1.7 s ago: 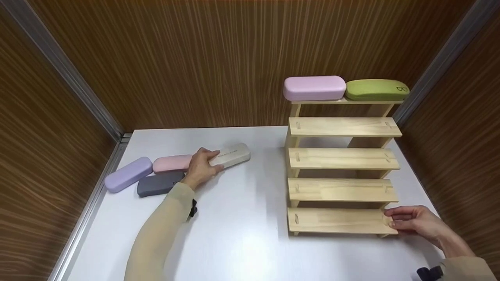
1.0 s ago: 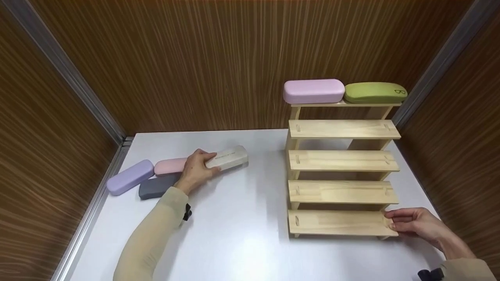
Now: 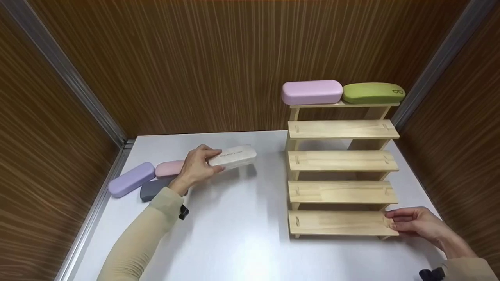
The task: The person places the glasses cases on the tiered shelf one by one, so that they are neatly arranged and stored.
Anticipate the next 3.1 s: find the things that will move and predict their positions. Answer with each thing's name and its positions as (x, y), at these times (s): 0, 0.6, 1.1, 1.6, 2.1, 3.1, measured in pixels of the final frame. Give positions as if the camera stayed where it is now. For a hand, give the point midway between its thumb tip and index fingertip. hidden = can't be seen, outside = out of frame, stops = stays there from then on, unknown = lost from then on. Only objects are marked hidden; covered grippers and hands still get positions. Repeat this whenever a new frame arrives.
white glasses case: (232, 158) (236, 153) (245, 147) (258, 143) (274, 139) (309, 125)
left hand: (227, 158) (231, 154) (239, 149) (249, 145) (264, 140) (297, 125)

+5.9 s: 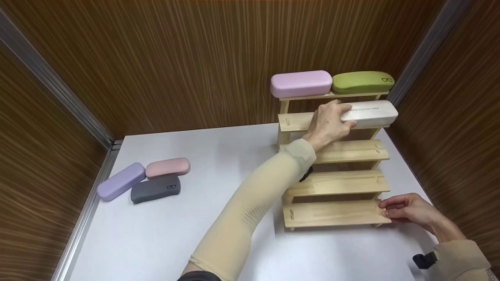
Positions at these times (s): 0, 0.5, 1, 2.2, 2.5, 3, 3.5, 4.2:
left hand: (358, 114) (349, 117) (345, 121) (300, 140) (290, 145) (263, 143) (243, 150) (206, 157)

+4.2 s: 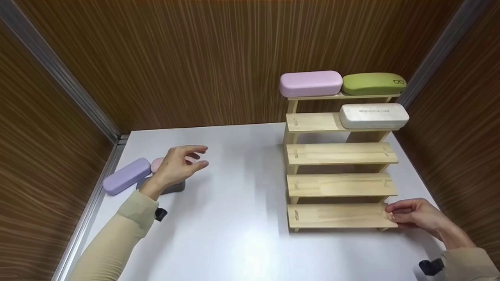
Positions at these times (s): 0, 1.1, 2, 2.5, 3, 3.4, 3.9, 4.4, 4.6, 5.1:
dark grey glasses case: (162, 185) (161, 183) (162, 183) (165, 186) (169, 184) (171, 184) (177, 180) (183, 175) (186, 173) (195, 167)
left hand: (212, 155) (169, 177) (165, 184) (165, 187) (168, 186) (170, 184) (176, 181) (183, 176) (186, 174) (195, 167)

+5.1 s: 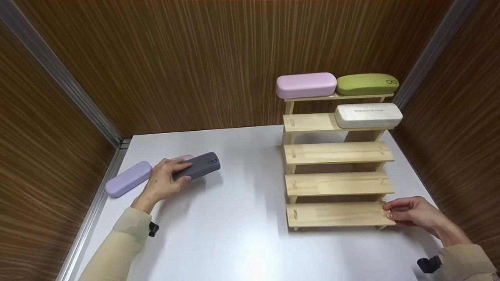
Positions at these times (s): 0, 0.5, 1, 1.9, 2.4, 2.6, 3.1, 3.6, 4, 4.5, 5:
dark grey glasses case: (195, 168) (205, 161) (216, 153) (234, 136) (253, 133) (259, 130) (277, 124) (290, 119) (304, 117) (309, 117) (310, 119)
left hand: (195, 169) (206, 162) (217, 155) (233, 138) (252, 133) (259, 131) (276, 124) (289, 118) (301, 117) (307, 117) (309, 119)

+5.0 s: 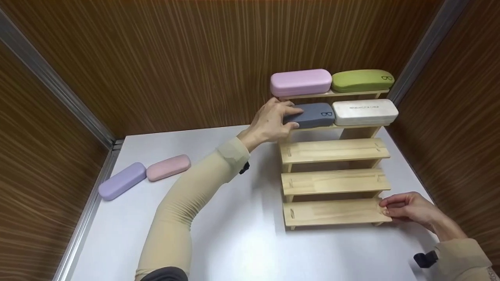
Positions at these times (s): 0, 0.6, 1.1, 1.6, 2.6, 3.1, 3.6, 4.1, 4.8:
left hand: (304, 116) (304, 116) (299, 114) (290, 115) (265, 122) (250, 127) (231, 130) (217, 138) (190, 147)

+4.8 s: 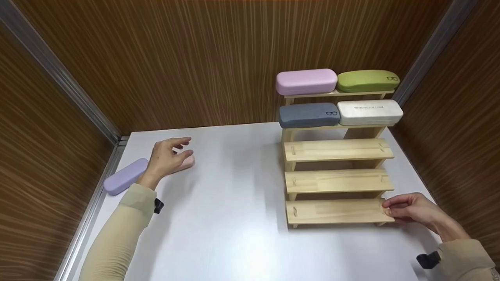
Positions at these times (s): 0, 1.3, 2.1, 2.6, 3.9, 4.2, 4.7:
small pale pink glasses case: (173, 164) (173, 163) (176, 164) (177, 165) (189, 160) (197, 159) (215, 158)
left hand: (195, 144) (185, 160) (183, 164) (181, 164) (194, 159) (201, 159) (217, 158)

